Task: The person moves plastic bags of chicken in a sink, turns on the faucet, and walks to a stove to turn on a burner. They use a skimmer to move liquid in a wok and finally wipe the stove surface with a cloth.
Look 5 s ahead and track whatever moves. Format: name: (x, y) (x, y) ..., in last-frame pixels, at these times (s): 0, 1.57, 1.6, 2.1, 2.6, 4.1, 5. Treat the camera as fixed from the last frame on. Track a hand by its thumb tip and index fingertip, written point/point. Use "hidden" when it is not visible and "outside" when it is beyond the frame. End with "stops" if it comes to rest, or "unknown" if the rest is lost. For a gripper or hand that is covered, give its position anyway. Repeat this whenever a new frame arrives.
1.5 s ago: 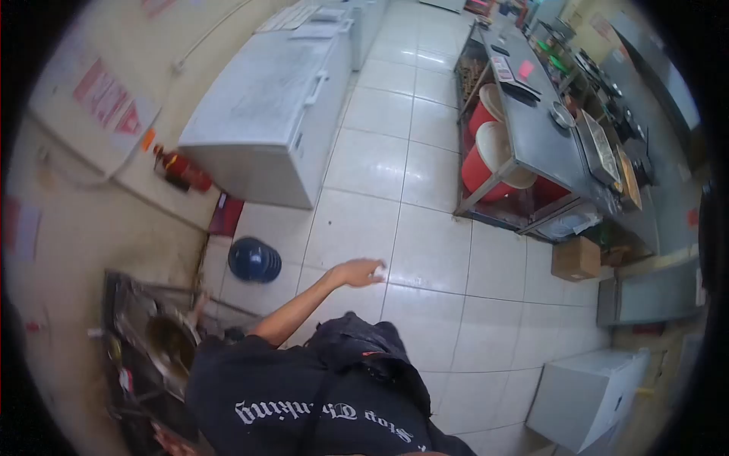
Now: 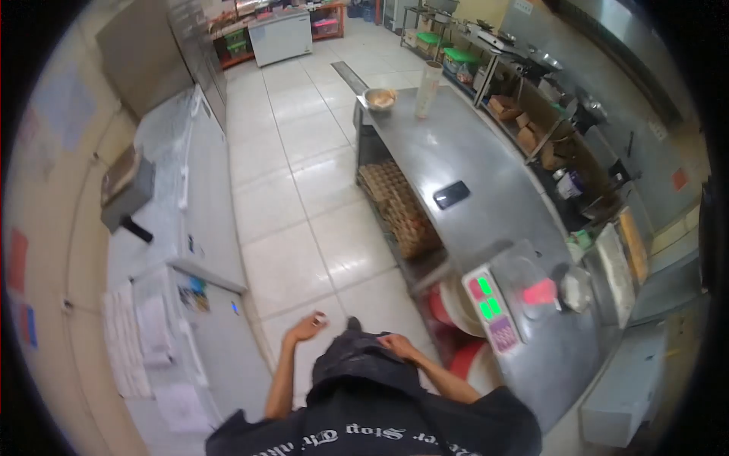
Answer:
left hand: (327, 321)/(323, 313) (320, 61)/(319, 67) (325, 58)/(324, 63) (377, 49)/(377, 53) (428, 63)/(426, 66) (516, 107)/(514, 109) (515, 138)/(513, 142)
right hand: (379, 333)/(385, 338) (353, 73)/(353, 77) (357, 73)/(357, 77) (372, 86)/(371, 90) (437, 83)/(436, 87) (567, 123)/(567, 126) (569, 125)/(568, 128)

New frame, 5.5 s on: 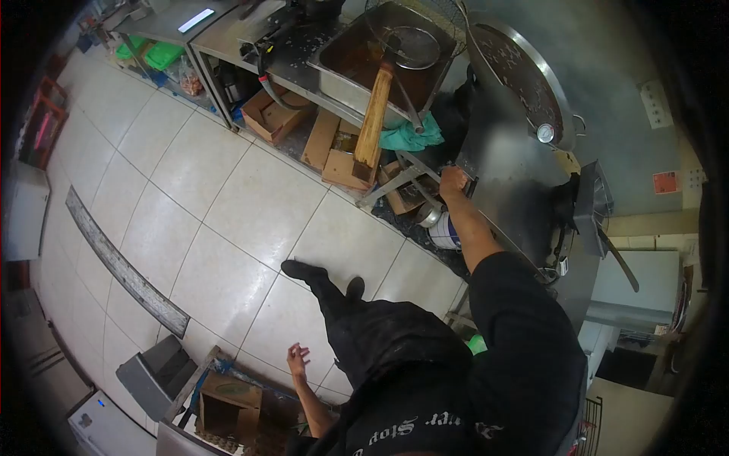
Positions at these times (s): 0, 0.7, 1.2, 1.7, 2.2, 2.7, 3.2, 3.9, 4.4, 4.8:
left hand: (297, 342)/(298, 341) (286, 335)/(287, 334) (296, 346)/(297, 344) (289, 343)/(290, 342) (310, 359)/(299, 360) (319, 370)/(307, 377) stops
right hand: (449, 171)/(450, 174) (449, 175)/(452, 183) (447, 170)/(450, 177) (451, 174)/(453, 183) (452, 174)/(461, 178) (453, 169)/(458, 167) (457, 168)/(455, 174) (455, 168)/(462, 165) (454, 168)/(461, 166) (458, 167)/(455, 177)

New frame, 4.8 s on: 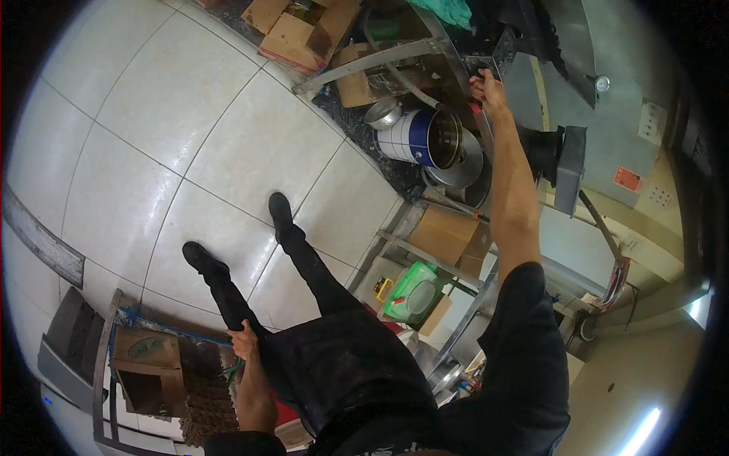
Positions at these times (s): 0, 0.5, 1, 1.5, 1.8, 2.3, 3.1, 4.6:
green cloth: (447, 10) (447, 10) (442, 58) (459, 14) stops
left hand: (246, 317)/(228, 329) (245, 314)/(231, 326) (250, 309)/(234, 323) (247, 312)/(231, 326) (245, 316)/(230, 329) (243, 322)/(230, 332) (240, 324)/(226, 333) (242, 361)/(236, 354)
right hand: (482, 66)/(473, 75) (469, 33)/(478, 43) (447, 46)/(461, 40) (471, 59)/(475, 67) (477, 65)/(472, 77) (474, 63)/(476, 65) (482, 64)/(476, 71) (470, 63)/(460, 67)

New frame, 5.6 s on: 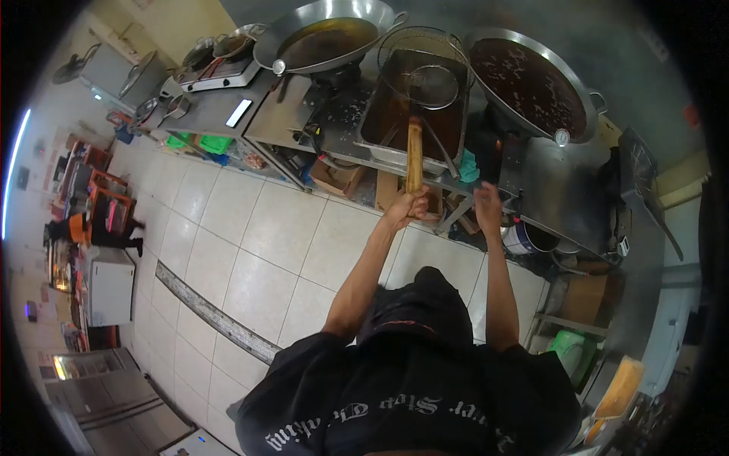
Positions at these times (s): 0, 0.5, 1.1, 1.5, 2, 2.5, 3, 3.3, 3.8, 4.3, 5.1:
large wire strainer with wooden handle: (416, 114) (392, 112) (377, 117) (375, 121) (380, 118) (382, 103) (384, 108) (371, 115) (376, 114) (371, 111) (371, 111)
long metal spatula: (439, 142) (430, 135) (436, 155) (399, 129) (394, 123) (390, 106) (391, 115) (392, 120) (393, 128) stops
fine mesh metal skimmer: (433, 87) (433, 85) (427, 82) (426, 83) (436, 102) (435, 94) (431, 115) (427, 134) (436, 100) (430, 88) (585, 75)
left hand: (422, 186)/(429, 189) (376, 181)/(377, 188) (337, 187)/(336, 194) (342, 183)/(344, 191) (351, 166)/(367, 170) (345, 129)/(353, 133) (328, 109)/(329, 114) (311, 132)/(323, 132) (342, 164)/(351, 164) (317, 192)/(340, 191) (353, 299)/(353, 294)
right hand: (475, 190)/(482, 185) (442, 167)/(448, 169) (470, 209)/(484, 217) (385, 150)/(390, 163) (396, 146)/(398, 145) (405, 151)/(402, 155) (421, 130)/(419, 139) (402, 150)/(399, 156) (428, 158)/(433, 157) (428, 147)/(432, 153) (608, 126)/(609, 127)

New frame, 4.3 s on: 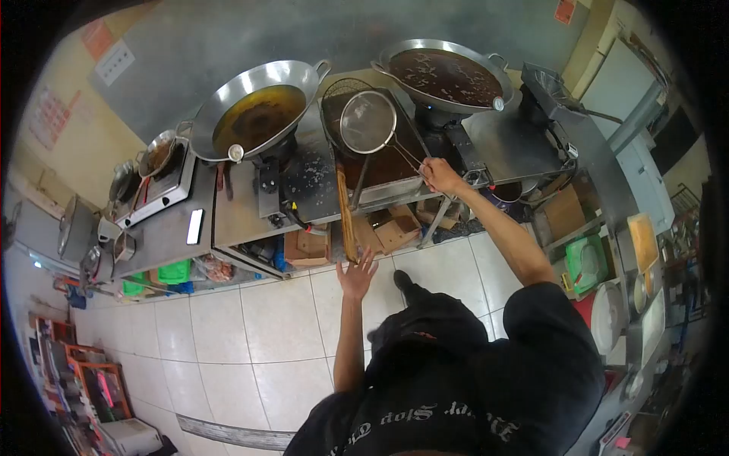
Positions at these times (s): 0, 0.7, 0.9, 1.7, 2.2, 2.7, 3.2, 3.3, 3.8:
fine mesh metal skimmer: (368, 122) (483, 40) (475, 54) (436, 70) (442, 74) (418, 90) (405, 170) (406, 161) (405, 148)
left hand: (338, 257)/(356, 245) (406, 338)/(401, 335) (414, 315)/(406, 315) (408, 315)/(404, 324) (401, 321)/(397, 327) (411, 381)/(410, 384) (408, 393)/(409, 391) stops
right hand: (424, 163)/(427, 167) (521, 75)/(521, 74) (516, 81)/(514, 80) (496, 81)/(492, 84) (508, 84)/(504, 89) (481, 125)/(479, 127) (446, 187)/(446, 184) (447, 184)/(447, 181) (466, 156)/(462, 153)

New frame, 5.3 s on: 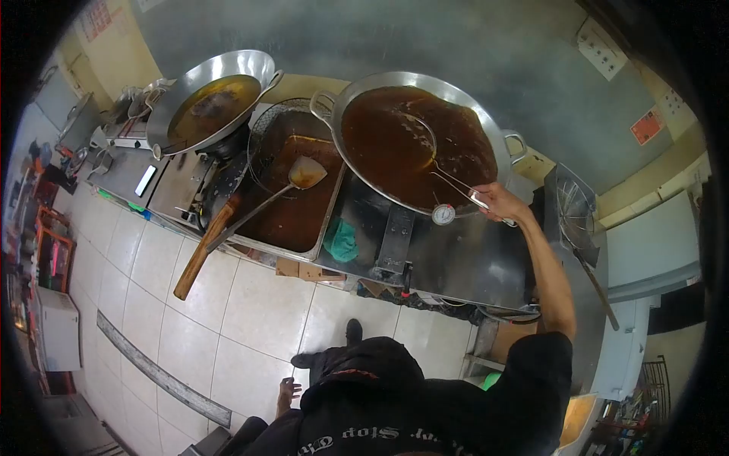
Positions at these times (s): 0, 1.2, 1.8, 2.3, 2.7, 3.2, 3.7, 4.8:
fine mesh metal skimmer: (404, 142) (251, 237) (236, 263) (276, 179) (498, 146) (449, 117) (394, 139) (266, 187)
left hand: (291, 373)/(290, 372) (249, 395)/(250, 391) (251, 401)/(255, 399) (240, 387)/(242, 386) (255, 388)/(253, 384) (279, 363)/(279, 362) (278, 373)/(277, 372) (264, 380)/(265, 379)
right hand: (476, 193)/(473, 197) (316, 284)/(323, 278) (306, 300)/(307, 291) (355, 282)/(357, 276) (513, 221)/(513, 222) (489, 176)/(489, 177) (472, 186)/(469, 192) (351, 265)/(355, 261)

